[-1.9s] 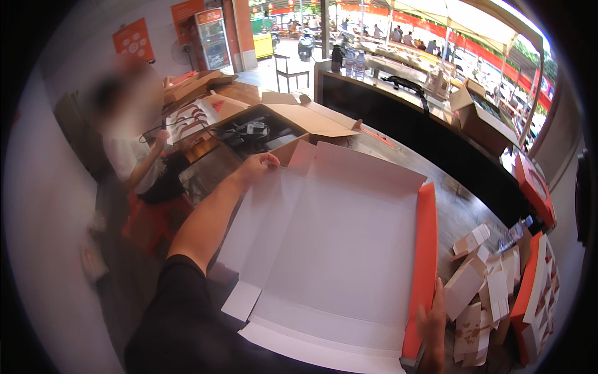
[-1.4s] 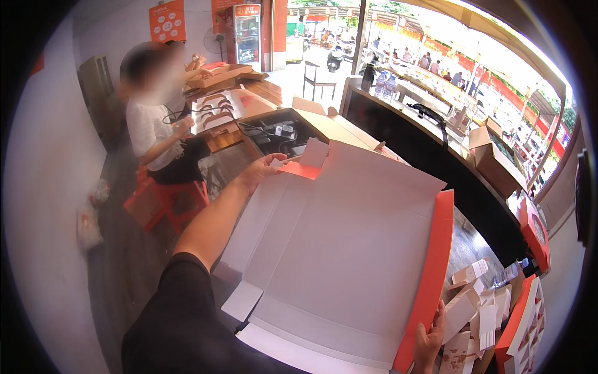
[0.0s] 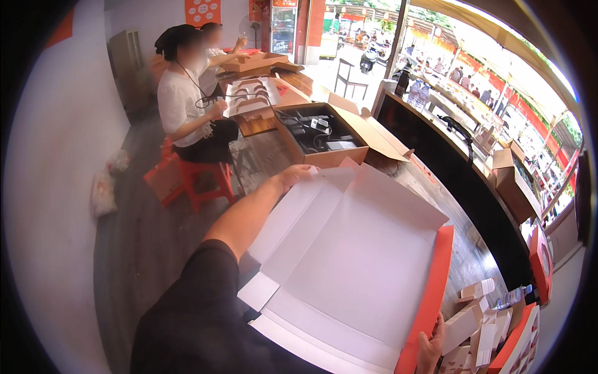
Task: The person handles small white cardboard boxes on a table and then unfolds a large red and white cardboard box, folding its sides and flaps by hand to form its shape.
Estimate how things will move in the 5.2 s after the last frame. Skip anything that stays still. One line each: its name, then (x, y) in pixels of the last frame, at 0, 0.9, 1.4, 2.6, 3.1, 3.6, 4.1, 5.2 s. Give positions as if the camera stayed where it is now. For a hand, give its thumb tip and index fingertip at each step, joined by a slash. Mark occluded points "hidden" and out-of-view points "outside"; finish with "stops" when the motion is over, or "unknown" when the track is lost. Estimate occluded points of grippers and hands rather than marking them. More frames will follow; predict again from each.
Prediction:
large red and white cardboard box: (353, 266) (357, 266) (363, 270) (362, 272) (372, 271) (375, 272) (376, 273) (384, 277)
left hand: (317, 179)/(324, 176) (327, 169)/(320, 174) (333, 170)/(324, 171) (268, 242)/(277, 231) (278, 216)/(289, 227) (270, 225)/(286, 221) (293, 255)/(306, 231) (288, 249)/(298, 233)
right hand: (422, 335)/(436, 312) (419, 337)/(439, 315) (415, 341)/(441, 318) (411, 358)/(438, 338) (403, 365)/(422, 348) (401, 363)/(432, 347) (404, 362)/(433, 345) (406, 358)/(430, 341)

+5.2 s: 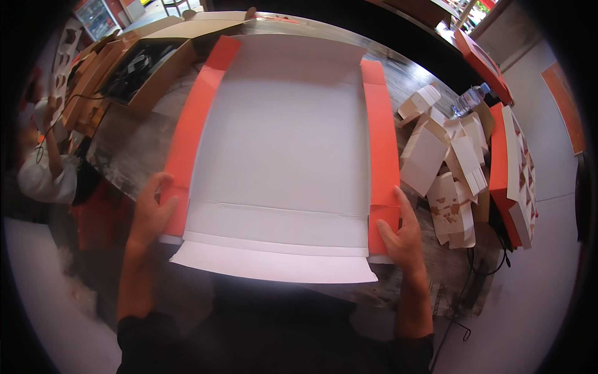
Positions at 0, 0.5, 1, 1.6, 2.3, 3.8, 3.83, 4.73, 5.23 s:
large red and white cardboard box: (283, 150) (271, 157) (268, 158) (271, 157) (276, 150) (274, 154) (273, 154) (260, 163) (262, 160)
left hand: (174, 198)/(171, 176) (180, 190)/(174, 186) (177, 195)/(190, 188) (173, 208)/(184, 188) (183, 216)/(191, 215) (181, 236)/(181, 232) (180, 236)/(180, 232) (180, 253)/(185, 234) (180, 250)/(187, 237)
right hand: (383, 222)/(398, 189) (386, 214)/(393, 189) (384, 212)/(374, 197) (388, 230)/(378, 203) (385, 230)/(369, 224) (388, 250)/(377, 250) (388, 249)/(377, 249) (393, 245)/(378, 246) (392, 242)/(379, 247)

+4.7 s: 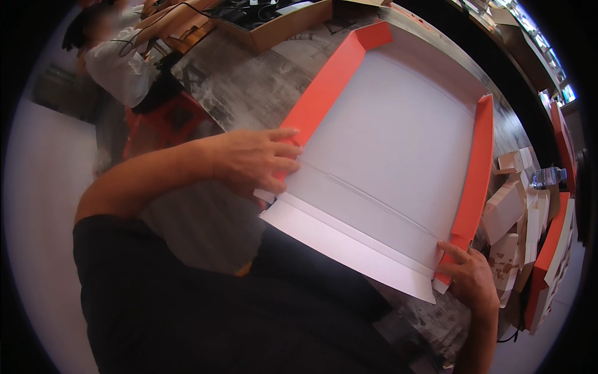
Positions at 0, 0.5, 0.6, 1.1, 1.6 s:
large red and white cardboard box: (385, 150) (390, 148) (393, 148) (406, 158) (407, 153)
left hand: (259, 203)/(276, 187) (261, 201)/(278, 190) (261, 195)/(279, 189) (266, 188)/(279, 189) (267, 198)/(292, 192)
right hand: (455, 275)/(443, 271) (455, 273)/(444, 272) (454, 272)/(444, 272) (454, 271)/(444, 268) (449, 262)/(449, 249)

